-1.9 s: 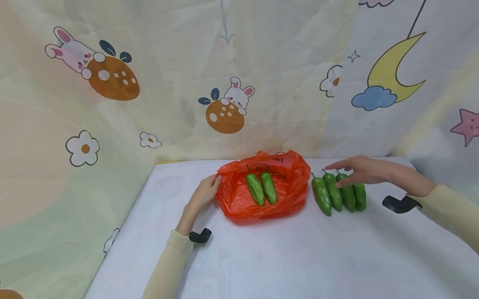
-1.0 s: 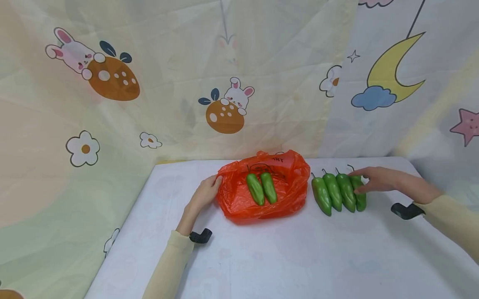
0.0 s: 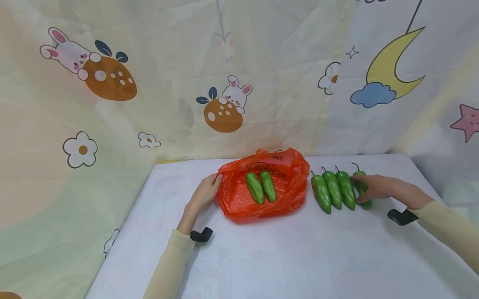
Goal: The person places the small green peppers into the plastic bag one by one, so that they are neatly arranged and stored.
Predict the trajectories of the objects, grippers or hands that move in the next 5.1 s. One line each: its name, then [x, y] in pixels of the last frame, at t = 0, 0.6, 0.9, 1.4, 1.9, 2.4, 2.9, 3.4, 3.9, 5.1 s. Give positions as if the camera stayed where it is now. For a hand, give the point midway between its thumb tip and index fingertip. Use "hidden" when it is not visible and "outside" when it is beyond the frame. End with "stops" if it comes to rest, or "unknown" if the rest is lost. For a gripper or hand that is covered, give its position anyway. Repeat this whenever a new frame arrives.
small green pepper: [363, 189] [365, 187] [365, 186] [367, 182] [363, 178] [361, 175] [358, 172] [354, 169] [344, 170] [308, 175]
right hand: [359, 191] [361, 189] [360, 188] [361, 184] [357, 180] [353, 178] [349, 174] [345, 172] [335, 173] [301, 181]

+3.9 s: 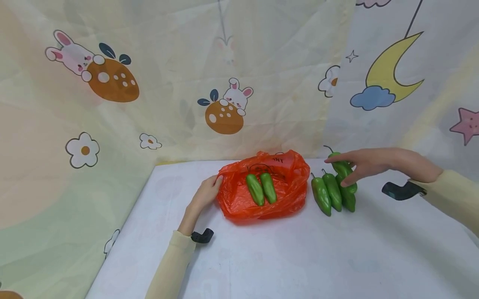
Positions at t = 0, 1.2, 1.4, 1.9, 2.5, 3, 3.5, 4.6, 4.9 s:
small green pepper: [344, 172] [308, 176] [303, 181] [288, 184] [277, 185] stops
right hand: [335, 175] [301, 182] [295, 184] [280, 186] [271, 186] stops

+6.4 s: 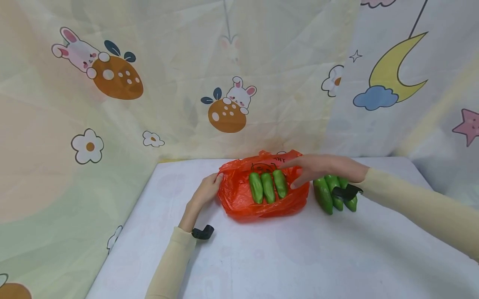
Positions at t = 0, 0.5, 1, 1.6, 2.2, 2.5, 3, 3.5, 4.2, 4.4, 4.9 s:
small green pepper: [349, 195] [349, 195] [349, 195] [349, 195] [349, 195] [349, 195] [349, 195] [350, 191] [355, 188] [355, 187] [355, 184]
right hand: [286, 179] [300, 176] [316, 176] [335, 180] [347, 188] [347, 190] [346, 191] [345, 191] [349, 189] [350, 187] [348, 185]

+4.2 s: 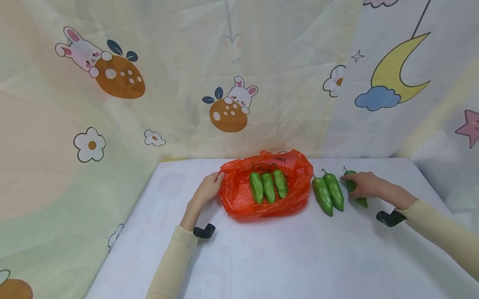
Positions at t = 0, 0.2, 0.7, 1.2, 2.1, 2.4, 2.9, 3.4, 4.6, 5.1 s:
small green pepper: [356, 189] [356, 187] [356, 184] [354, 180] [350, 172] [346, 170] [337, 166] [329, 166] [292, 175] [275, 187]
right hand: [350, 190] [351, 188] [349, 185] [347, 182] [340, 174] [335, 172] [327, 168] [319, 166] [282, 179] [267, 193]

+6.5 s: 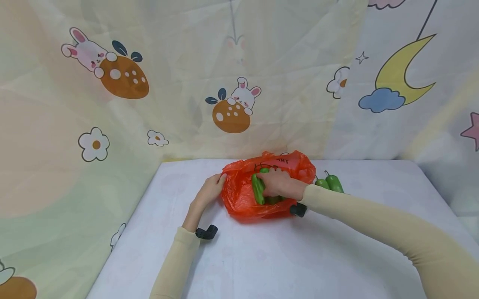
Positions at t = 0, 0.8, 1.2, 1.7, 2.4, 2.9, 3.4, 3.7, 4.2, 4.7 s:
small green pepper: [335, 186] [335, 186] [335, 186] [335, 186] [335, 186] [335, 186] [335, 186] [335, 186] [335, 186] [345, 194]
right hand: [263, 187] [264, 186] [268, 186] [271, 188] [289, 184] [306, 181] [323, 188] [329, 189] [337, 193] [336, 196]

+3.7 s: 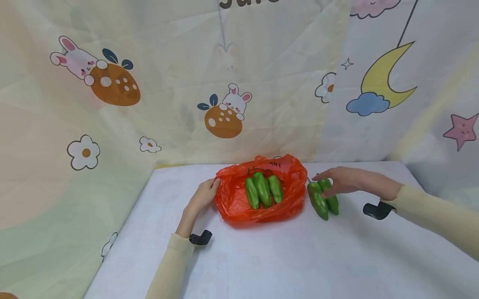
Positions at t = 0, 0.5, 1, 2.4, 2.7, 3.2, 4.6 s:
small green pepper: [330, 196] [330, 196] [329, 195] [334, 194] [336, 193] [337, 190] [332, 172]
right hand: [320, 191] [328, 195] [327, 198] [330, 197] [331, 195] [331, 192] [324, 174]

